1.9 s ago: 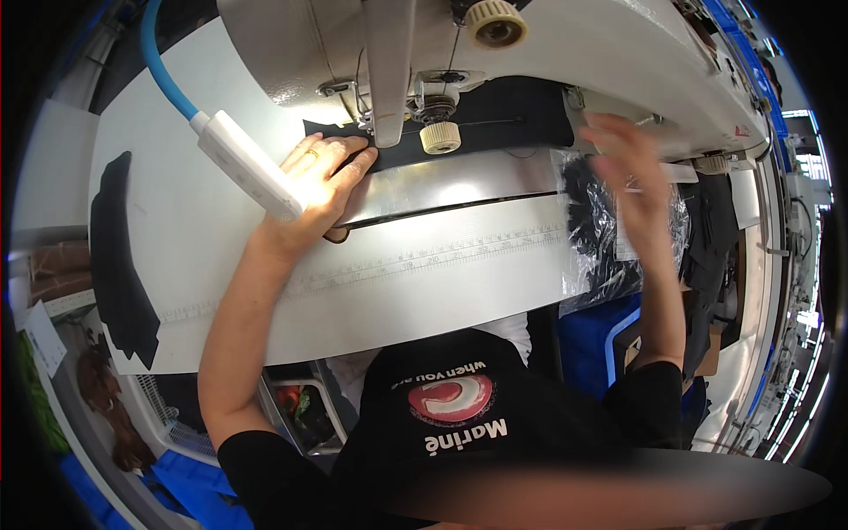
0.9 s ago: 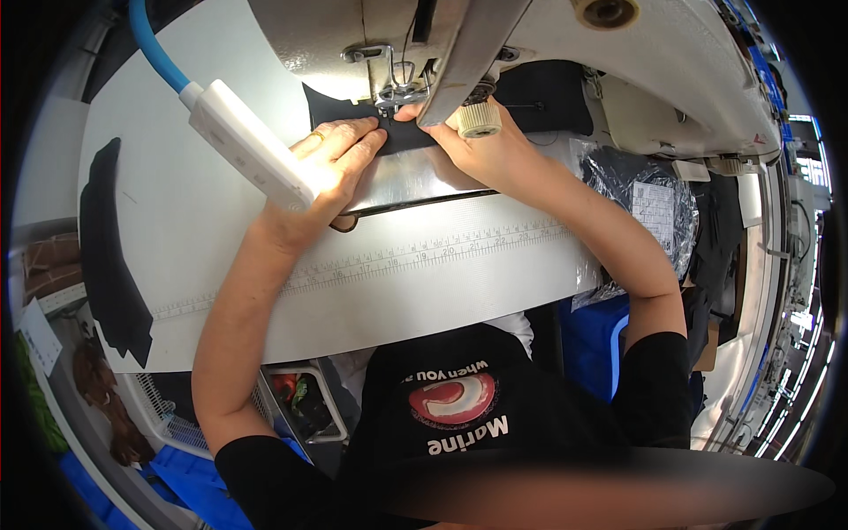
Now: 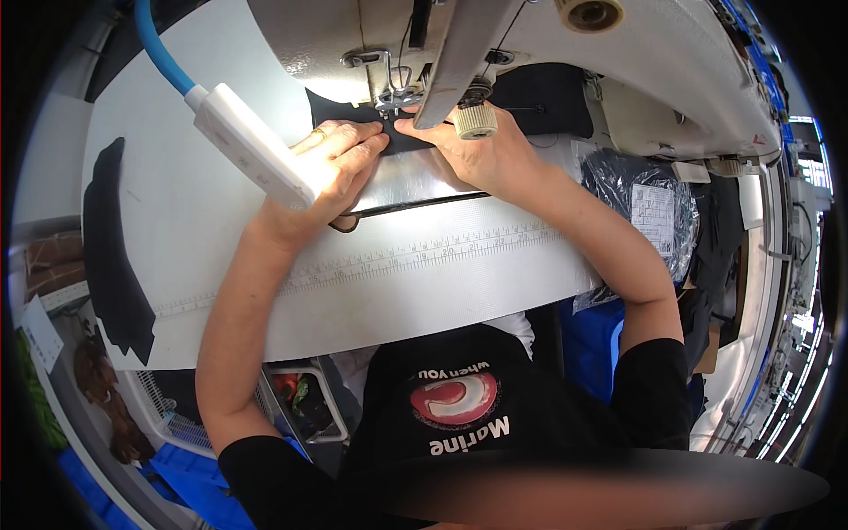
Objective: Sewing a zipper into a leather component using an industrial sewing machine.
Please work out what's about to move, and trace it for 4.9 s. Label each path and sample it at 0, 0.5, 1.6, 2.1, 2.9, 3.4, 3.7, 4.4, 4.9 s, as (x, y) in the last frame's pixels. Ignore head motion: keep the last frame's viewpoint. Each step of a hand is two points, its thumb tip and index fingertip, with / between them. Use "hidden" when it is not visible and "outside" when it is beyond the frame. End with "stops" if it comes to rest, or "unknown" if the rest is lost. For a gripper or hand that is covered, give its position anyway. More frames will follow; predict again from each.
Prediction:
black leather panel with zipper: (496, 106) (507, 99) (463, 204) (462, 210) (453, 213) (453, 212) (453, 211) (460, 205) (465, 226)
left hand: (368, 151)/(377, 137) (364, 139)/(380, 125) (394, 191)/(386, 143) (394, 192)/(387, 139) (385, 192)/(385, 137) (383, 192)/(381, 139) (384, 192)/(385, 138) (390, 186)/(388, 137) (399, 199)/(395, 150)
right hand: (435, 145)/(415, 136) (435, 138)/(441, 133) (457, 340)/(454, 327) unknown

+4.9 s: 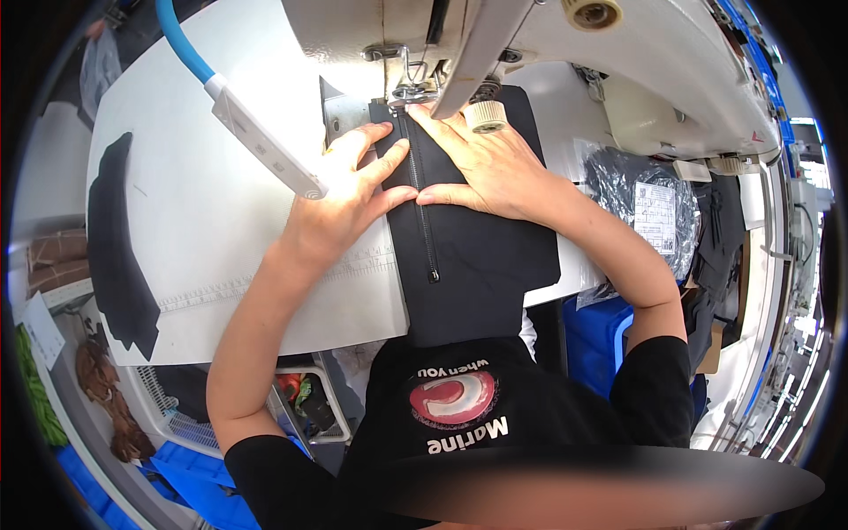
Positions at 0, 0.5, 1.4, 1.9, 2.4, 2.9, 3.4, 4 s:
black leather panel with zipper: (469, 223) (470, 220) (462, 212) (462, 209) (470, 191) (466, 177) (464, 194) (466, 181)
left hand: (404, 197)/(401, 148) (406, 191)/(404, 140) (403, 189)/(403, 136) (407, 212)/(411, 155) (430, 295)/(430, 262) (442, 249)/(414, 243) (417, 290)/(431, 268) (423, 280)/(417, 269)
right hand: (421, 199)/(425, 119) (425, 195)/(423, 120) (446, 153)/(426, 130) (458, 200)/(433, 171) (480, 287)/(480, 273) (487, 309)/(481, 270) (489, 316)/(489, 286) (485, 312)/(484, 273)

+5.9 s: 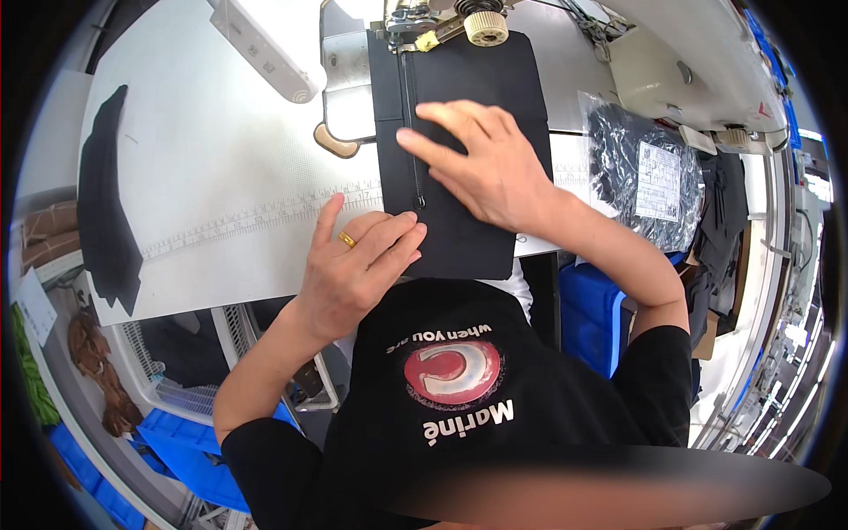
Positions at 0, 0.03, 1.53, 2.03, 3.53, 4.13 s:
black leather panel with zipper: (448, 172) (444, 148) (465, 143) (465, 137) (463, 117) (462, 94)
left hand: (409, 255)/(417, 231) (409, 255)/(416, 232) (395, 129)/(396, 98) (393, 123)/(394, 92) (393, 119)/(396, 87) (398, 111)/(398, 73)

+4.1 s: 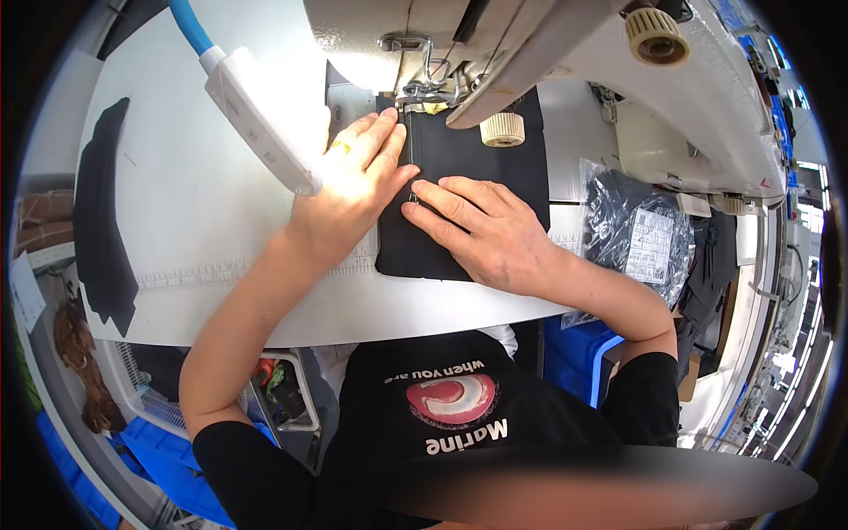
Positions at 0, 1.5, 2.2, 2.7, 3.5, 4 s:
black leather panel with zipper: (466, 156) (467, 139) (447, 148) (433, 159) (443, 136) (445, 134)
left hand: (401, 165)/(404, 129) (395, 167)/(403, 135) (396, 159)/(404, 129) (396, 170)/(405, 142) (390, 146)/(406, 121) (389, 143)/(404, 117)
right hand: (447, 237)/(415, 207) (446, 203)/(421, 175) (460, 144)/(452, 121) (443, 151)/(434, 135) (531, 162)/(521, 141) unknown

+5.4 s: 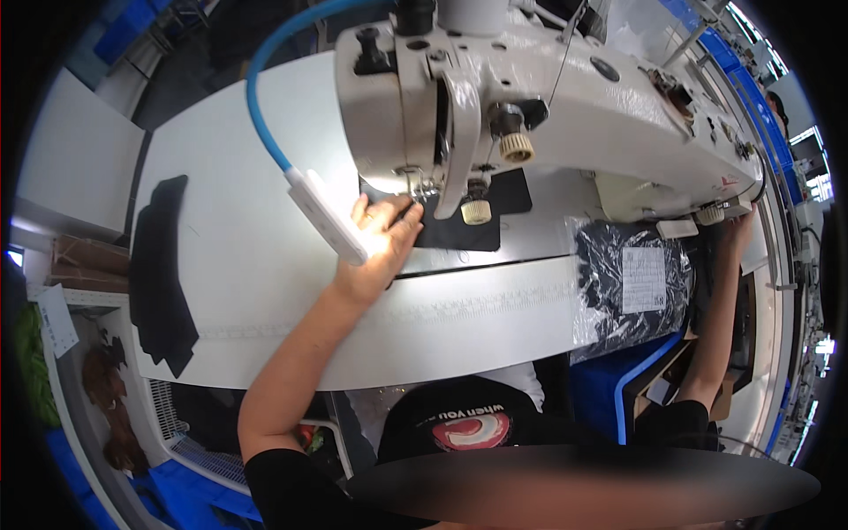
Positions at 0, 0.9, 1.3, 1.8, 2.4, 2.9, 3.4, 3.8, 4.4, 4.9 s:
black leather panel with zipper: (453, 223) (453, 218) (457, 220) (495, 237) (487, 251) (487, 248) (486, 247) stops
sewing machine handwheel: (757, 159) hidden hidden hidden hidden hidden (767, 113) (767, 114) (763, 117) (762, 144)
left hand: (415, 228)/(419, 207) (408, 230)/(417, 218) (404, 233)/(416, 224) (414, 241)/(418, 224) (428, 271)/(418, 216) (430, 270)/(422, 219) (429, 271)/(425, 220) (427, 258)/(418, 213) stops
right hand: (766, 202)/(760, 193) (546, 102)/(549, 95) (522, 118)/(528, 111) (596, 255)/(607, 252) (584, 223)/(582, 201) (592, 229)/(589, 213) (769, 128)/(769, 124) (765, 137)/(760, 139) (765, 143)/(758, 147) (774, 188)/(765, 178)

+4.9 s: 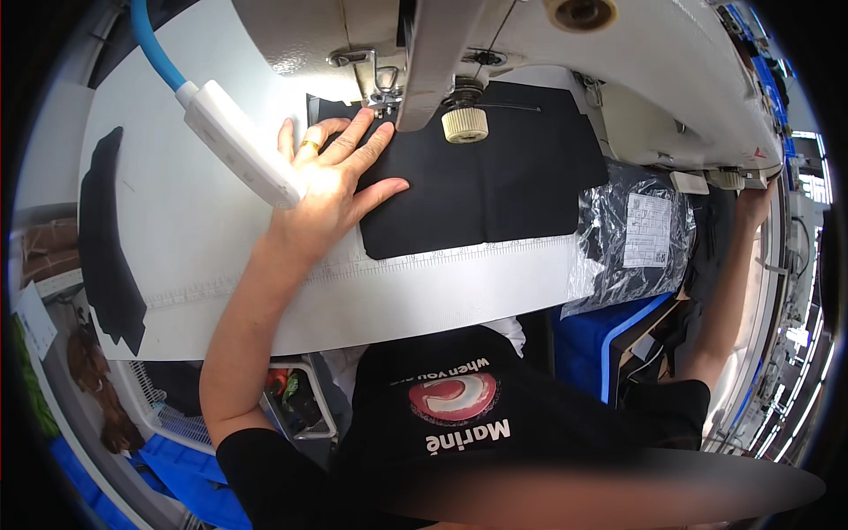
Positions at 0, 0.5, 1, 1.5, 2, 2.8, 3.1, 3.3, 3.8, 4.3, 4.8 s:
black leather panel with zipper: (466, 167) (468, 164) (466, 163) (477, 161) (463, 148) (445, 131) (439, 134) (437, 132) (436, 130) (436, 130) (444, 134)
sewing machine handwheel: (776, 127) (783, 126) (782, 108) (775, 135) (769, 167) stops
left hand: (395, 184)/(381, 129) (395, 182)/(379, 128) (398, 178)/(380, 121) (398, 208)/(383, 128) (372, 252)/(374, 141) (323, 163)/(350, 119) (318, 159)/(348, 120) (336, 156)/(349, 120) (339, 155)/(348, 119) (339, 155)/(347, 118) (351, 155)/(358, 116)
right hand: (783, 173)/(774, 160) (783, 161)/(766, 145) (787, 143)/(777, 134) (772, 175)/(765, 166) (725, 199)/(735, 188) (695, 172)/(720, 166) (693, 171)/(720, 165) (687, 168)/(717, 161) (707, 173)/(729, 169) stops

